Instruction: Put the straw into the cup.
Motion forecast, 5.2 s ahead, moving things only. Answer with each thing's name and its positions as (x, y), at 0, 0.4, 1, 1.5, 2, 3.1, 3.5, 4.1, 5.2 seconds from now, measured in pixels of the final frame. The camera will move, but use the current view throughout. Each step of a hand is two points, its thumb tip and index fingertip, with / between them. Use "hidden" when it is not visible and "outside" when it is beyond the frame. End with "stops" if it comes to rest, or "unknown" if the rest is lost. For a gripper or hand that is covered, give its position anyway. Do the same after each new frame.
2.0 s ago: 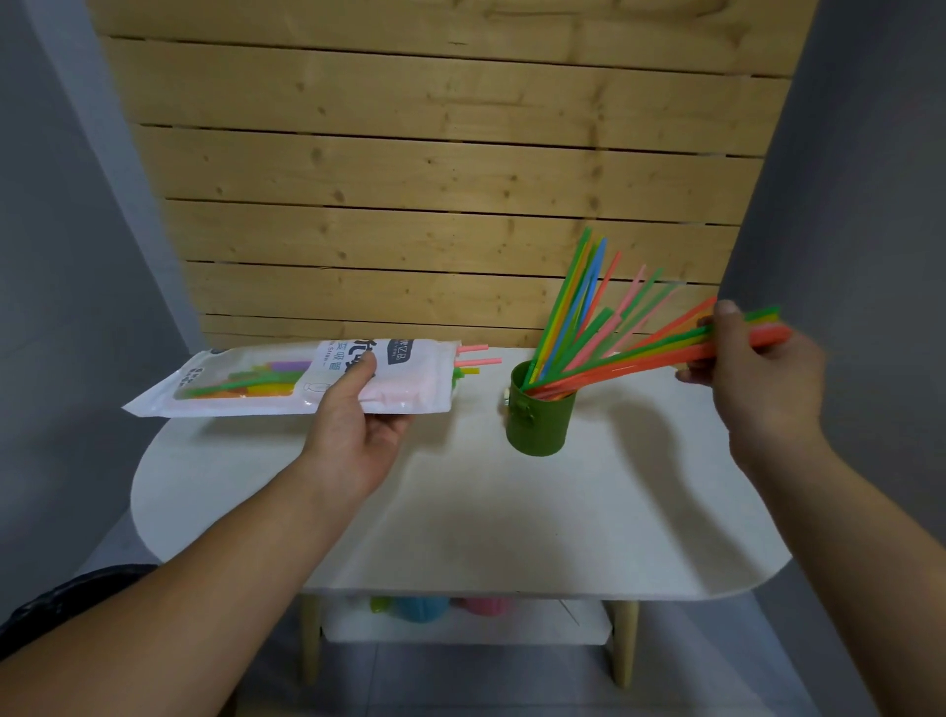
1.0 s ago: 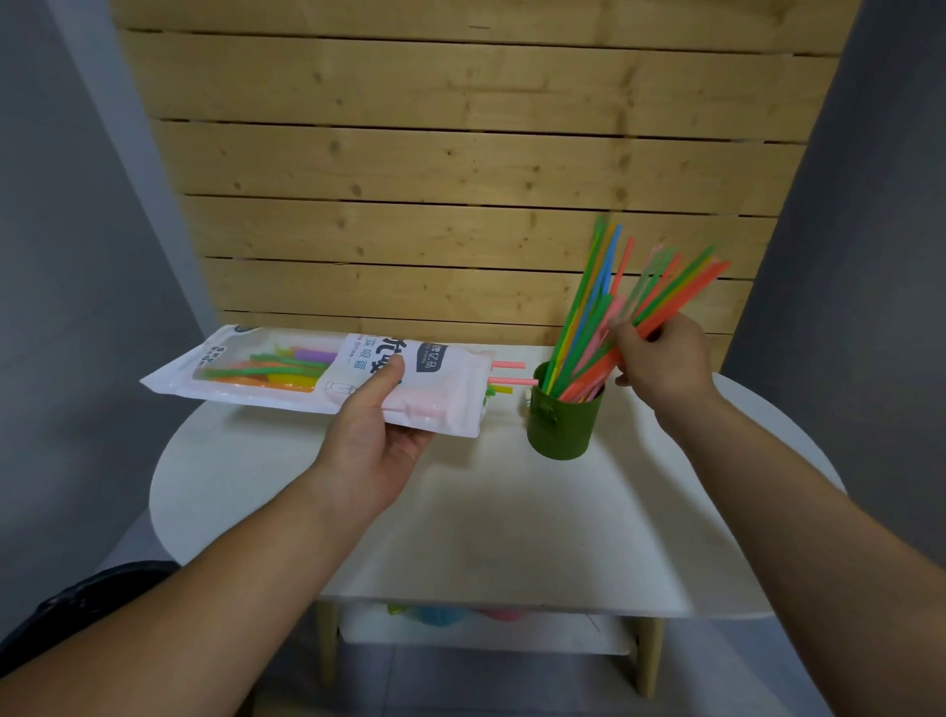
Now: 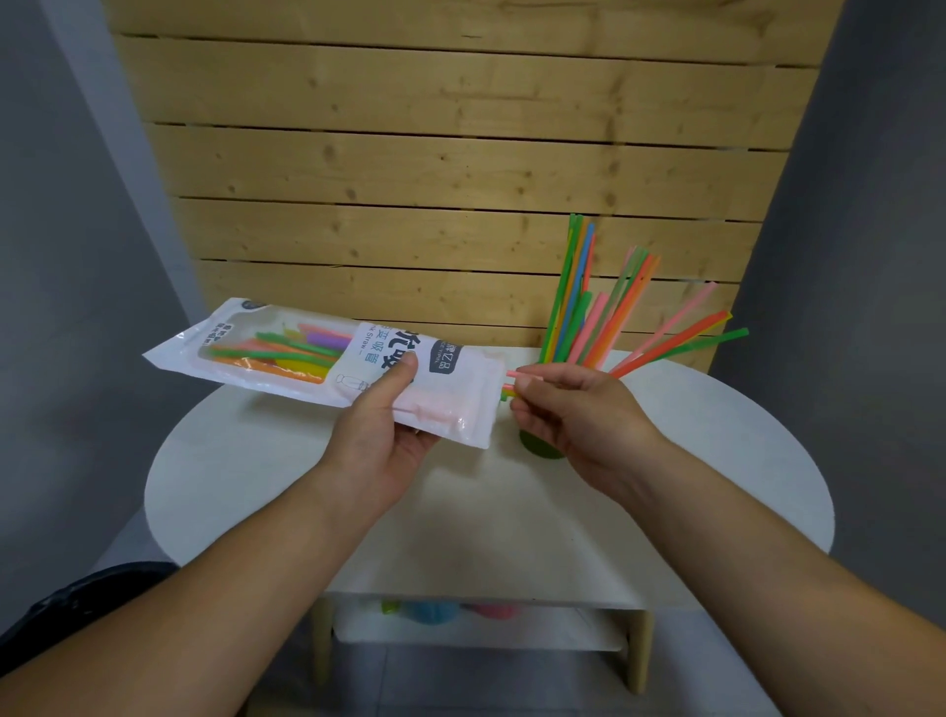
white plastic straw wrapper: (334, 365) (321, 371) (330, 376) (297, 380) (327, 380) (320, 375) (321, 374) (331, 342) (326, 373)
bunch of pink, purple and yellow straws: (510, 381) (521, 369) (513, 366) (622, 370) (727, 376) (619, 328) (620, 332) (645, 342) (645, 342)
left hand: (425, 356)/(419, 342) (406, 349)/(404, 341) (408, 352)/(406, 341) (384, 352)/(382, 346) (416, 357)/(409, 351) (407, 359)/(402, 349) (409, 359)/(401, 349) (428, 350)/(427, 331) (420, 360)/(411, 350)
right hand: (516, 383)/(512, 380) (566, 364)/(561, 362) (523, 349)/(514, 354) (653, 349)/(637, 355) (745, 345)/(730, 360) (603, 315)/(595, 328) (589, 339)/(600, 341) (552, 371)/(513, 410) (521, 388)/(521, 389)

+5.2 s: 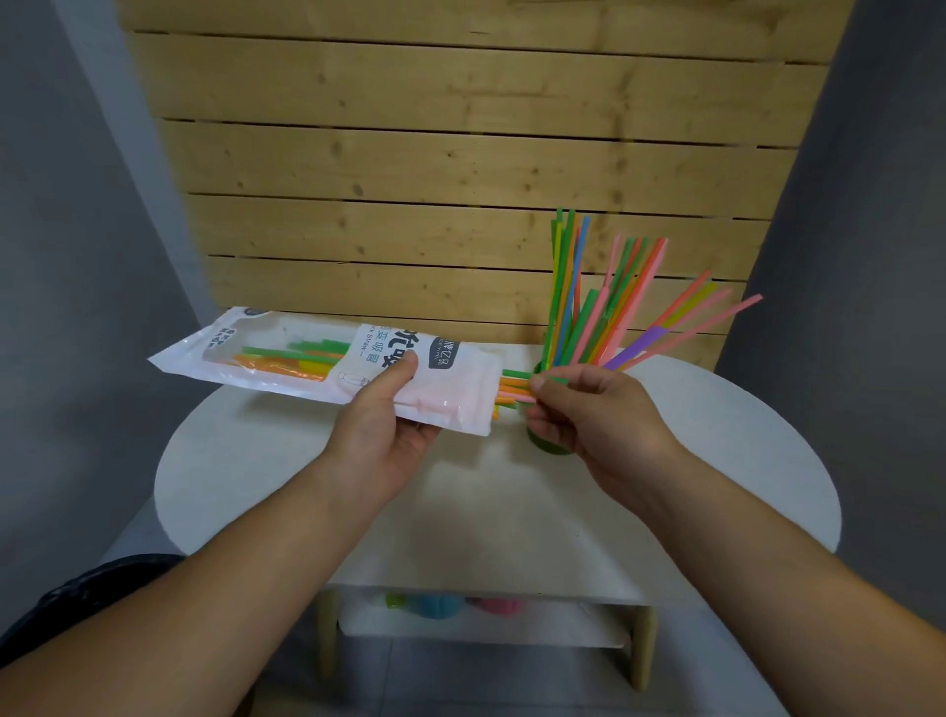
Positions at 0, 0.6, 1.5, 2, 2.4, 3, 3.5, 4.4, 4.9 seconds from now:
white plastic straw wrapper: (336, 367) (327, 367) (331, 373) (309, 376) (338, 376) (335, 372) (335, 371) (333, 360) (324, 367)
bunch of green and orange straws: (514, 384) (509, 368) (541, 341) (642, 342) (749, 348) (642, 337) (626, 334) (641, 344) (641, 344)
bunch of pink, green and orange straws: hidden hidden hidden hidden hidden hidden hidden (504, 401) (511, 380)
left hand: (428, 355)/(419, 344) (415, 347)/(407, 339) (415, 350)/(408, 345) (396, 353)/(390, 348) (427, 359)/(416, 352) (425, 360)/(416, 351) (422, 358)/(415, 347) (424, 350)/(419, 338) (415, 352)/(408, 341)
right hand: (529, 383)/(529, 384) (529, 360)/(511, 388) (576, 323)/(565, 332) (701, 323)/(684, 335) (783, 314)/(767, 336) (639, 312)/(636, 330) (618, 315)/(614, 330) (511, 393)/(505, 403) (542, 379)/(540, 376)

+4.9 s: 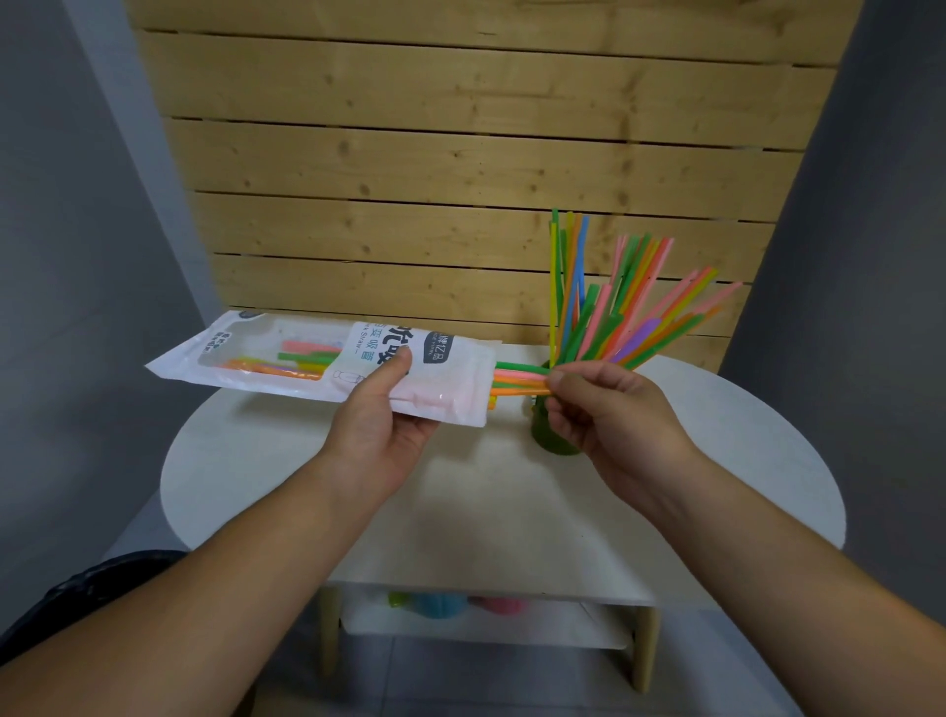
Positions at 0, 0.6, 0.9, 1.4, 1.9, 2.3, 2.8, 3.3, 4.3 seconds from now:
white plastic straw wrapper: (331, 365) (326, 363) (322, 364) (313, 368) (305, 369) (319, 370) (328, 367) stops
bunch of pink, green and orange straws: (517, 380) (515, 377) (517, 378) (512, 366) (619, 365) (715, 353) (649, 350) (646, 337) (651, 341)
left hand: (421, 351)/(414, 340) (415, 350)/(405, 339) (412, 349)/(405, 339) (401, 351)/(398, 344) (395, 350)/(388, 341) (412, 356)/(403, 345) (419, 357)/(412, 348) (424, 356)/(421, 345) (422, 353)/(420, 340)
right hand: (548, 379)/(547, 376) (549, 367)/(544, 374) (493, 378)/(481, 392) (550, 347)/(532, 354) (685, 342)/(655, 344) (774, 322)/(746, 340) (656, 320)/(650, 336) (662, 297)/(647, 331) (563, 404)/(559, 445)

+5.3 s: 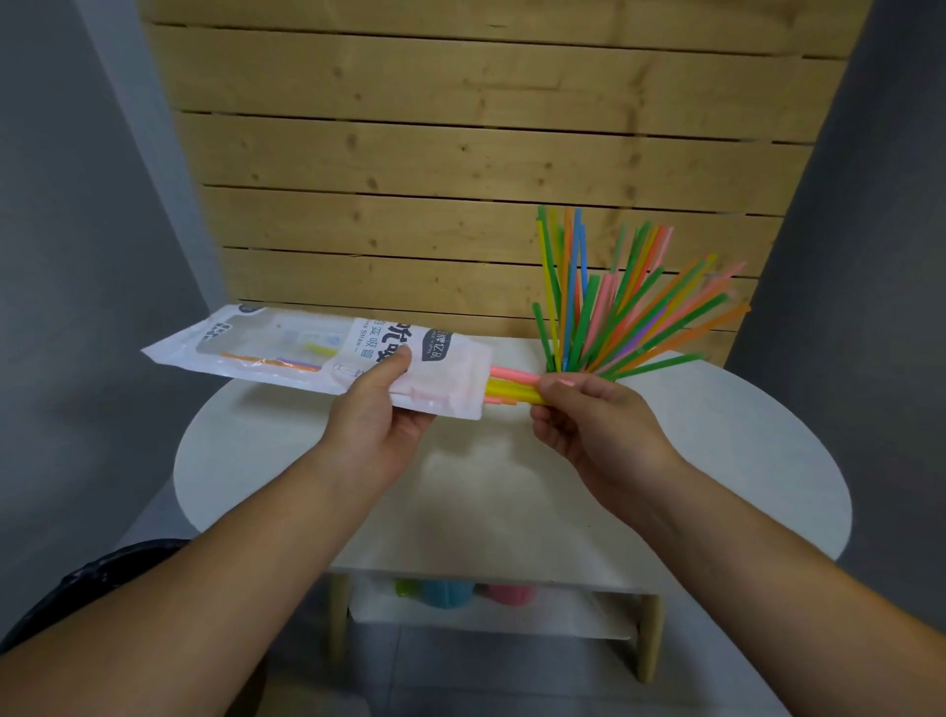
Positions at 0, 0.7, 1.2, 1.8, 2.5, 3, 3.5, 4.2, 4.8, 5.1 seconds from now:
white plastic straw wrapper: (328, 358) (334, 352) (342, 356) (323, 362) (333, 366) (331, 366) (340, 364) (339, 362) (336, 339) (346, 302)
bunch of thick pink and yellow straws: (510, 384) (512, 384) (515, 367) (625, 371) (697, 373) (749, 348) (683, 336) (635, 341) (637, 358) (637, 358)
left hand: (420, 351)/(414, 335) (424, 347)/(418, 333) (427, 346)/(422, 333) (409, 346)/(406, 338) (417, 350)/(412, 344) (419, 354)/(415, 346) (423, 357)/(422, 345) (423, 353)/(421, 340) (435, 346)/(427, 330) (456, 357)/(446, 332)
right hand: (539, 382)/(534, 385) (545, 378)/(543, 380) (526, 361)/(517, 369) (660, 359)/(637, 366) (715, 358)/(692, 361) (761, 320)/(744, 337) (681, 308)/(673, 333) (619, 341)/(614, 344) (593, 387)/(563, 435) (545, 395)/(481, 415)

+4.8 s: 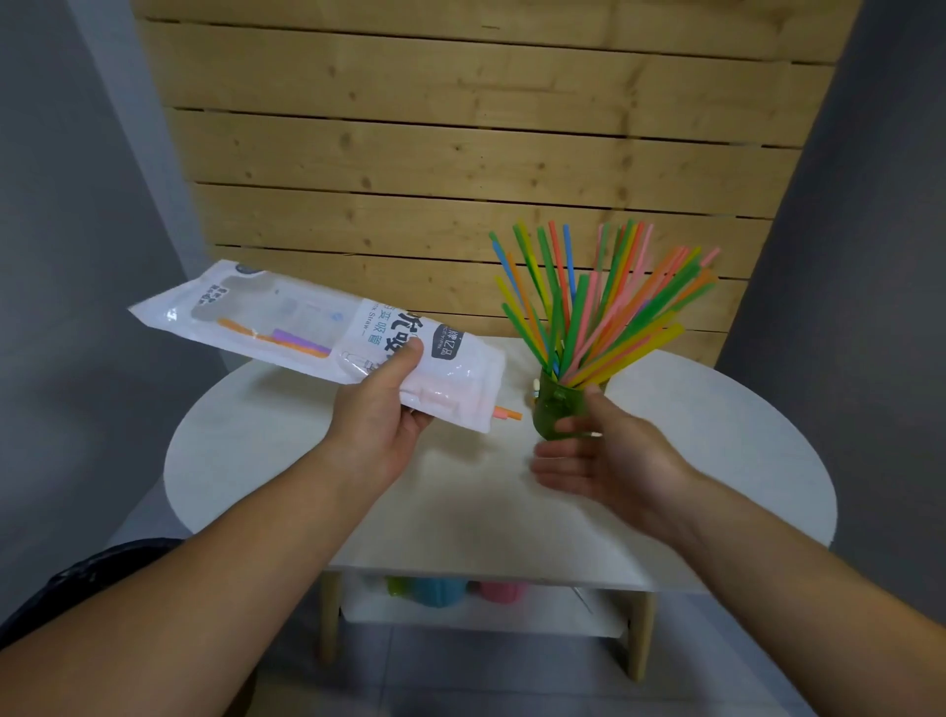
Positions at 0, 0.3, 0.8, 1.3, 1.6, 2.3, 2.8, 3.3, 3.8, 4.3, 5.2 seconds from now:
white plastic straw wrapper: (328, 337) (338, 300) (311, 312) (333, 361) (341, 361) (343, 364) (327, 366) (341, 363) (368, 370) (368, 369) (351, 348)
bunch of purple, orange and pink straws: hidden hidden (490, 418) (507, 379) (509, 379) (539, 370) (679, 340) (726, 321) (741, 317) (644, 344) (612, 344)
left hand: (428, 344)/(420, 328) (448, 355)/(438, 330) (413, 342)/(404, 323) (418, 356)/(416, 347) (422, 356)/(421, 348) (422, 356)/(424, 348) (411, 354)/(411, 346) (423, 354)/(420, 345) (450, 369)/(448, 357) (448, 368)/(446, 358) (443, 359)/(440, 343)
right hand: (584, 386)/(554, 433) (536, 394)/(473, 413) (496, 405)/(485, 411) (527, 372)/(526, 377) (501, 377)/(504, 371) (567, 360)/(559, 367) (724, 320)/(708, 323) (763, 292)/(747, 295) (755, 288)/(744, 295) (630, 332)/(631, 341) (603, 385)/(637, 390)

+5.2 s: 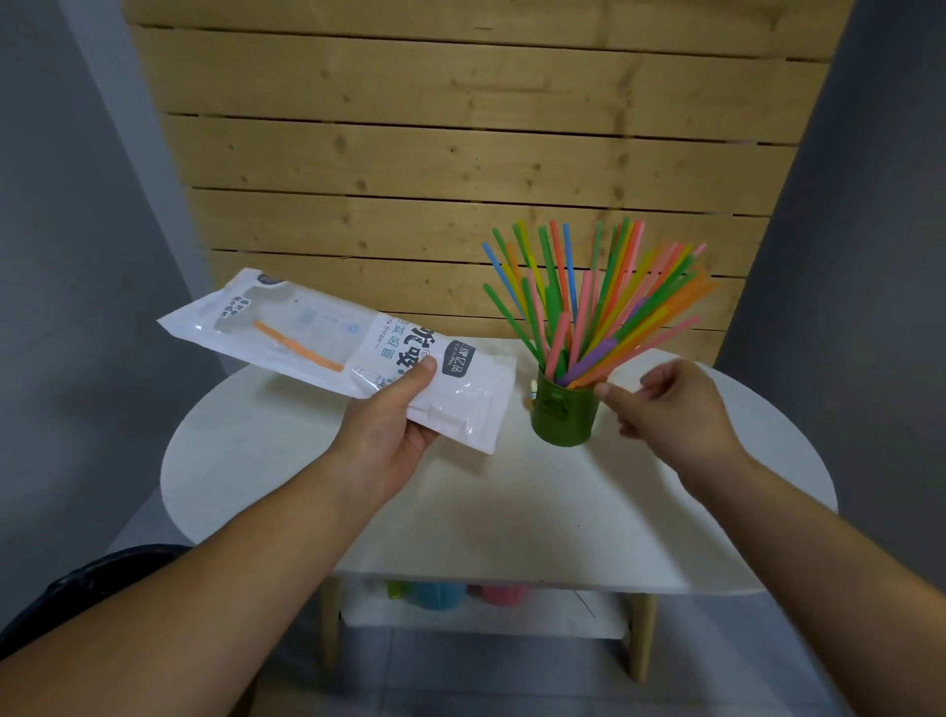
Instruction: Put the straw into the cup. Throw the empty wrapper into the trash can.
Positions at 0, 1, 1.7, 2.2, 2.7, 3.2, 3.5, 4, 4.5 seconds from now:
white plastic straw wrapper: (346, 352) (420, 273) (299, 348) (331, 362) (365, 363) (384, 363) (407, 368) (220, 471) (88, 705)
single orange straw: (303, 350) (390, 273) (517, 390) (722, 334) (630, 338) hidden hidden hidden hidden
left hand: (438, 362)/(436, 345) (480, 392)/(476, 353) (384, 348)/(375, 339) (407, 356)/(400, 349) (434, 364)/(434, 357) (445, 369)/(446, 356) (455, 378)/(462, 364) (303, 511)/(310, 478) outside
right hand: (599, 386)/(634, 390) (513, 420)/(461, 435) (549, 384)/(546, 384) (774, 295)/(790, 319) (621, 324)/(634, 337) (561, 397)/(565, 447) (539, 393)/(527, 428) (376, 462)/(375, 475) (211, 629)/(198, 653)

